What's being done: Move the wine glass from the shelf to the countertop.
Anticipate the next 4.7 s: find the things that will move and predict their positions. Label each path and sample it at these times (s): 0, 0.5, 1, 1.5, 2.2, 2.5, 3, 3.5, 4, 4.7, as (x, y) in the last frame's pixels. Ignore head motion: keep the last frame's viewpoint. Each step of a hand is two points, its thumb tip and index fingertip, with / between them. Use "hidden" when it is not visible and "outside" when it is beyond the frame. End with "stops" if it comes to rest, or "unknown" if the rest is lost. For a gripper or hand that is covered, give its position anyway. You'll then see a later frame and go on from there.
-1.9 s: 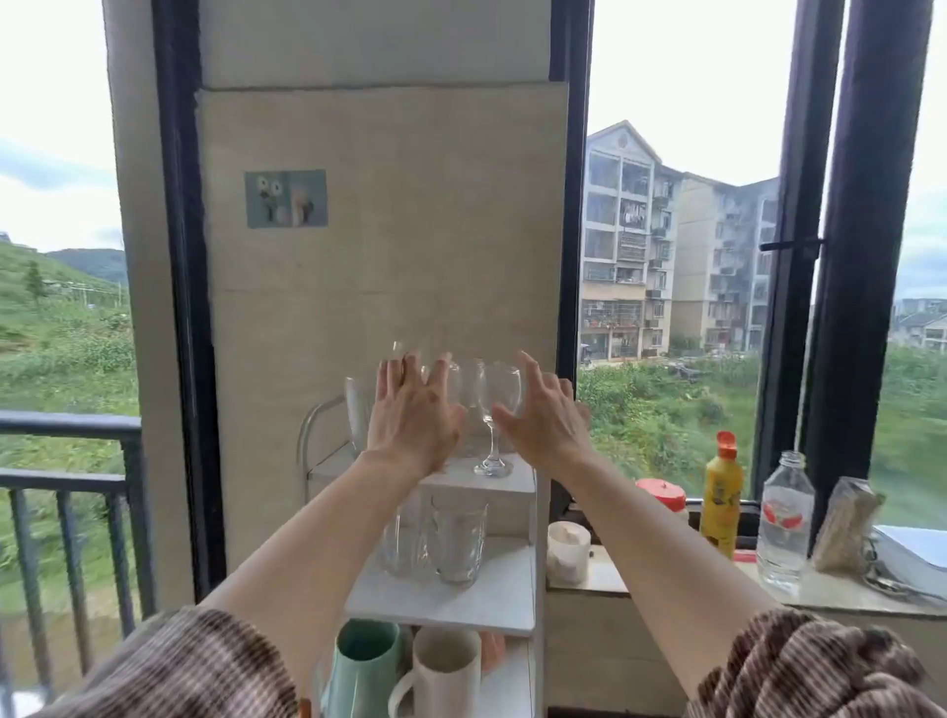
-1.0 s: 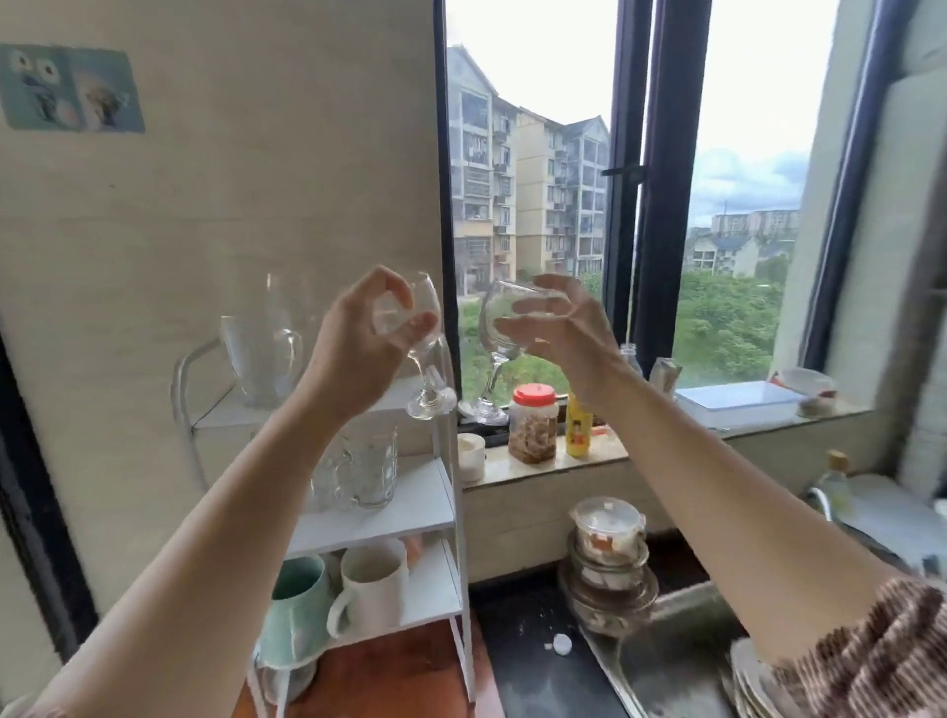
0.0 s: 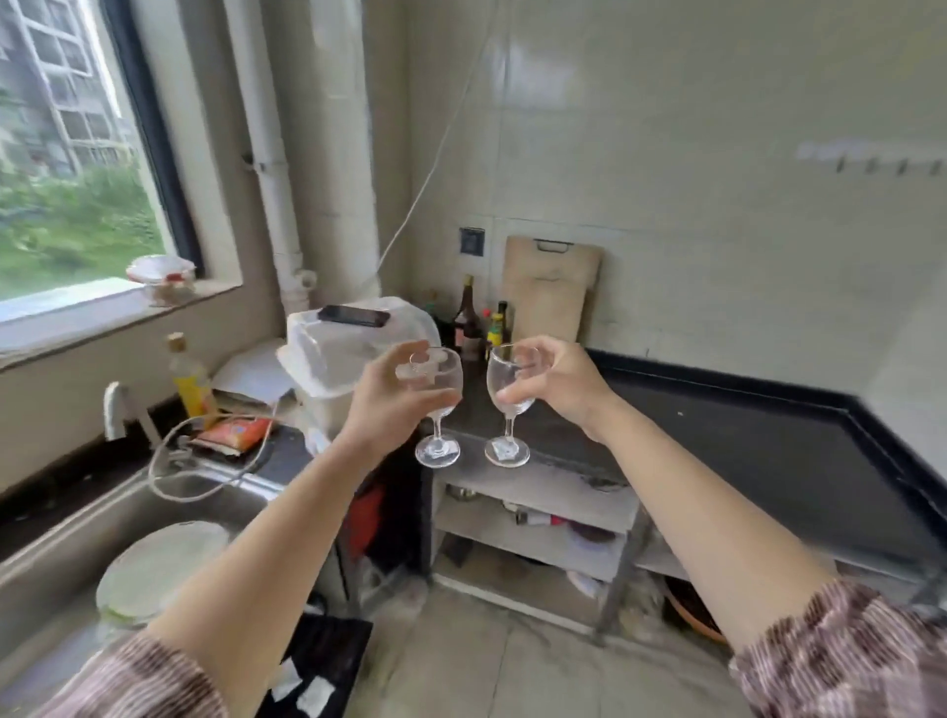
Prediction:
small wine glass: (436, 403) (610, 357) (673, 359) (663, 374) stops
small wine glass: (509, 400) (658, 362) (715, 356) (695, 368) (682, 372) stops
left hand: (457, 398)/(438, 349) (631, 346)/(622, 316) (692, 349)/(680, 327) (680, 365)/(673, 349) (670, 361)/(662, 340) (652, 350)/(642, 340) (563, 354)/(549, 347) (354, 432)/(325, 428) outside unknown
right hand: (497, 399)/(508, 356) (653, 356)/(664, 331) (709, 353)/(719, 335) (693, 366)/(698, 351) (684, 370)/(691, 351) (676, 355)/(680, 346) (584, 357)/(580, 345) (388, 416)/(376, 390) outside unknown

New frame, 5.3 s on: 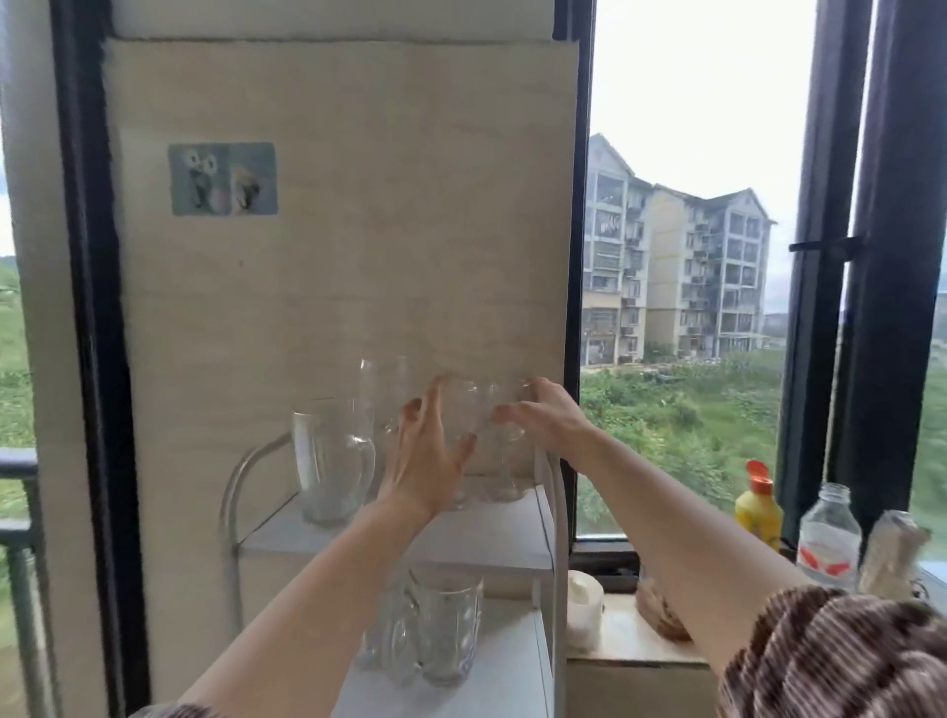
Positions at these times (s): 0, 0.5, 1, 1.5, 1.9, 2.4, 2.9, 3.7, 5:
small wine glass: (457, 429) (451, 366) (910, 548) hidden hidden hidden hidden hidden hidden
small wine glass: (507, 432) (517, 375) (905, 496) hidden hidden hidden hidden hidden hidden
left hand: (475, 430)/(443, 368) (473, 369)/(447, 315) (889, 522)/(806, 416) unknown
right hand: (489, 413)/(511, 392) (501, 364)/(532, 353) (914, 481)/(905, 433) unknown

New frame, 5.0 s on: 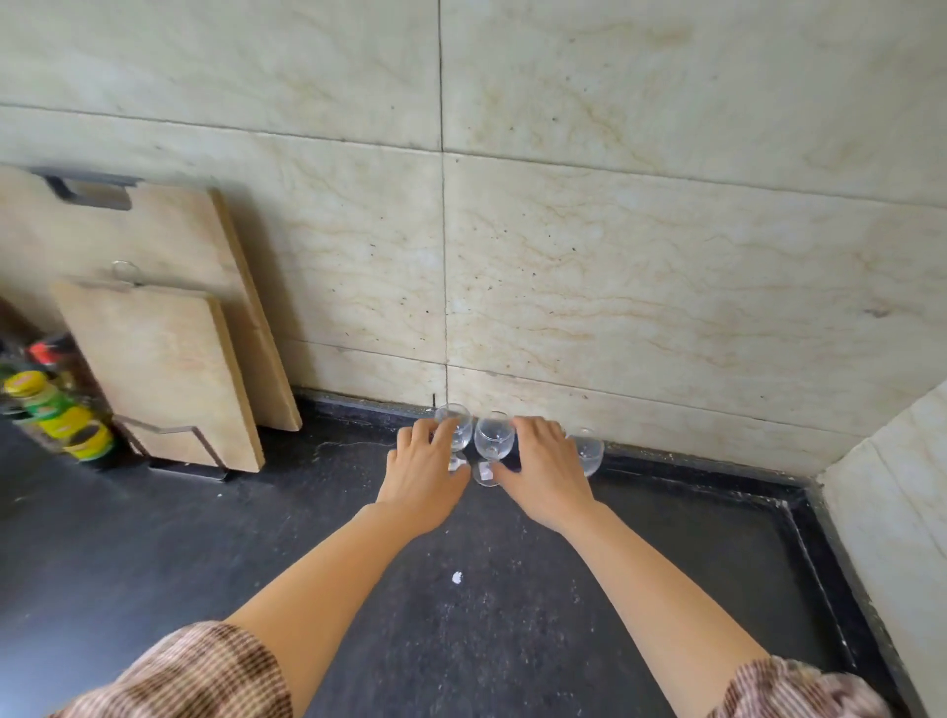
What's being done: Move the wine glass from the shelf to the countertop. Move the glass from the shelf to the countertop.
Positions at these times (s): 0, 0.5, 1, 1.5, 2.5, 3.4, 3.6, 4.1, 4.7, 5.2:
left hand: (466, 459)/(455, 410) outside unknown
right hand: (494, 459)/(510, 427) outside unknown

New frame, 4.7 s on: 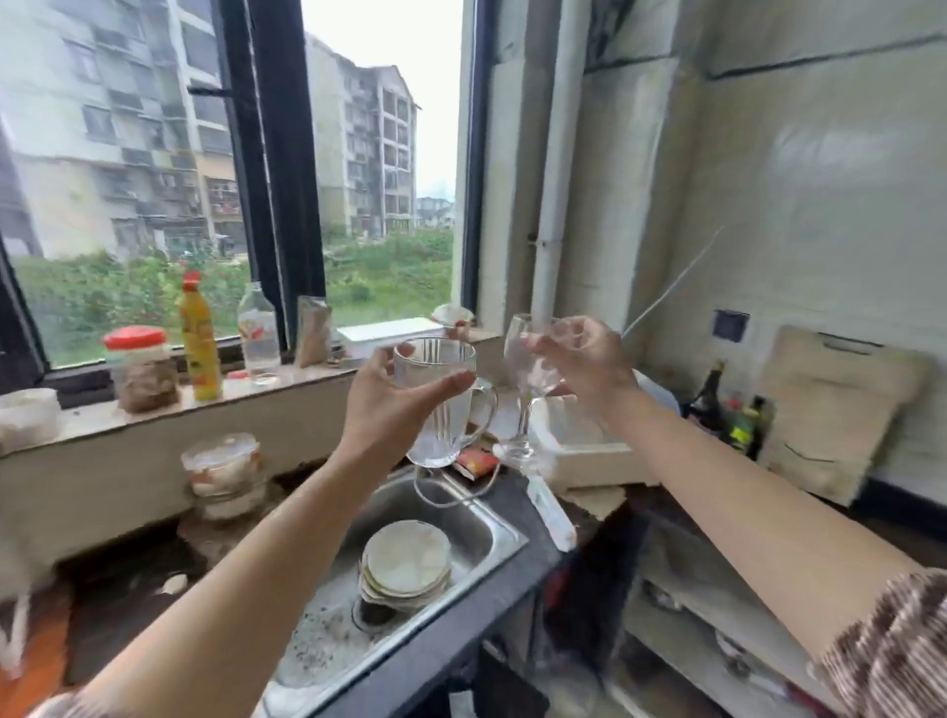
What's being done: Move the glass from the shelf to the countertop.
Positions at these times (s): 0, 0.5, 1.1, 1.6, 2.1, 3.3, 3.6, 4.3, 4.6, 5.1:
large wine glass: (527, 385) (916, 480) outside outside outside outside outside outside outside hidden
ribbed glass mug: (436, 400) (812, 466) outside outside outside outside outside outside outside hidden
left hand: (478, 378)/(421, 337) (860, 459)/(799, 421) outside outside outside outside outside outside outside/(912, 485) (739, 514)/(696, 494)
right hand: (519, 337)/(547, 331) (907, 437)/(920, 429) outside outside outside outside outside outside outside (783, 515)/(766, 487)

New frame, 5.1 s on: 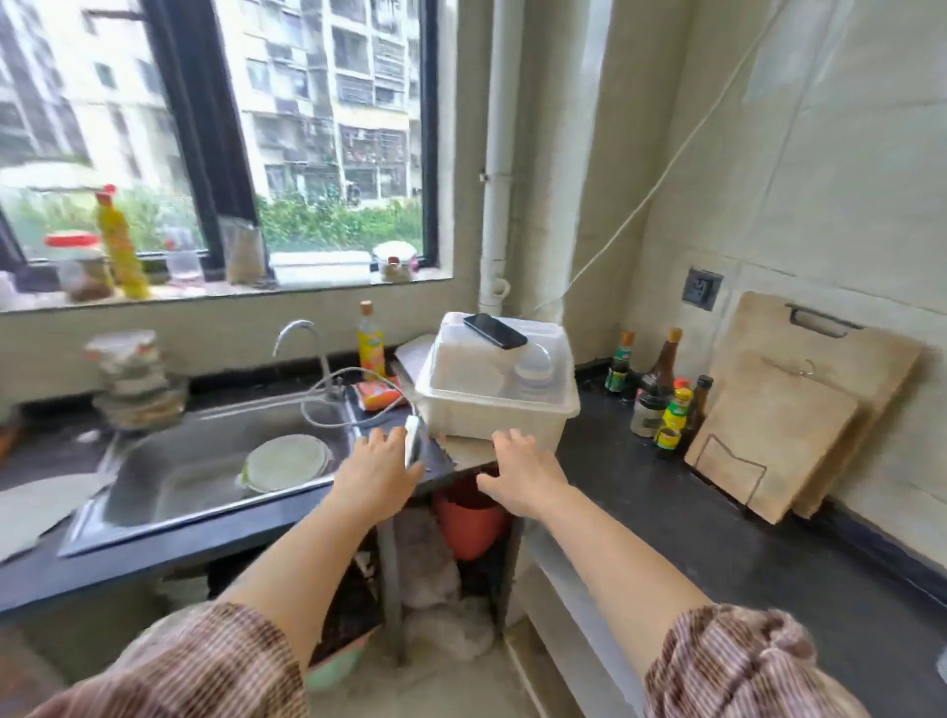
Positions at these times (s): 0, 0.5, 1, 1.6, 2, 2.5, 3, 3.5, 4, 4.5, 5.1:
smooth glass mug: hidden outside outside outside outside outside outside outside (120, 456) (467, 495) (811, 640)
patterned glass mug: hidden outside outside outside outside outside outside outside (198, 462) (536, 546) outside
left hand: (419, 459)/(400, 433) (38, 413)/(16, 389) outside outside outside outside outside outside (92, 425)/(89, 446) (469, 472)/(457, 484) (819, 623)/(819, 643)
right hand: (478, 472)/(495, 444) (116, 408)/(135, 368) outside outside outside outside outside outside (177, 451)/(165, 477) (535, 542)/(519, 562) outside

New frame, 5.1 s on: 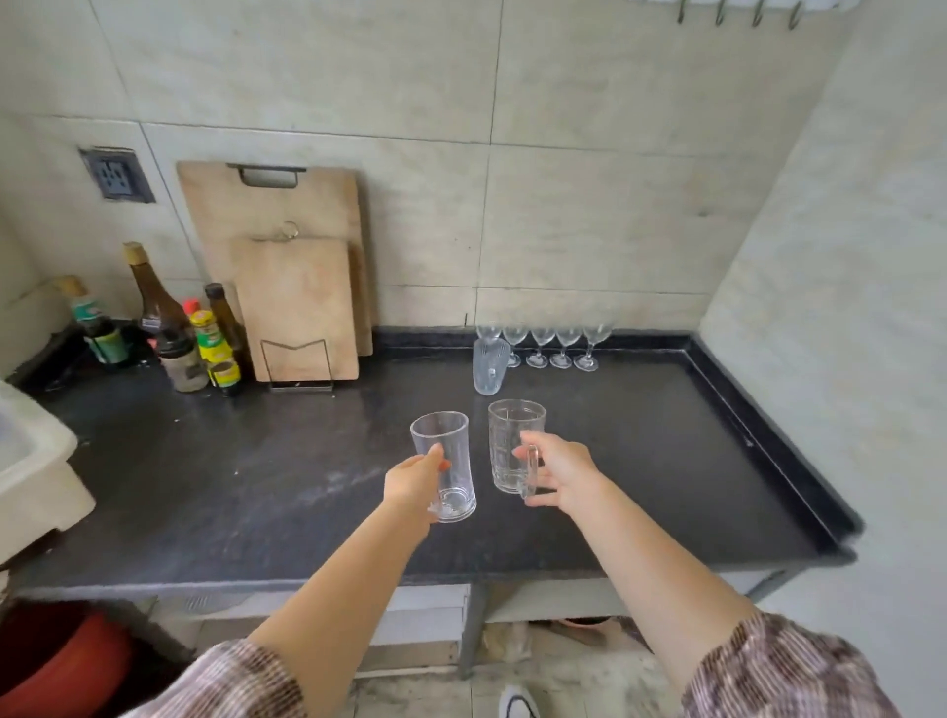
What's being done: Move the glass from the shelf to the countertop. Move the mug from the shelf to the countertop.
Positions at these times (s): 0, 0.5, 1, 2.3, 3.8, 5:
smooth glass mug: (444, 466) (532, 378) (537, 350) (539, 349) hidden hidden
patterned glass mug: (516, 447) (577, 372) (573, 356) (569, 358) hidden hidden
left hand: (440, 449)/(450, 466) (530, 374)/(539, 385) (541, 358)/(545, 361) (534, 364)/(532, 374) unknown
right hand: (518, 438)/(511, 455) (577, 368)/(571, 380) (571, 360)/(569, 371) (564, 389)/(574, 406) unknown

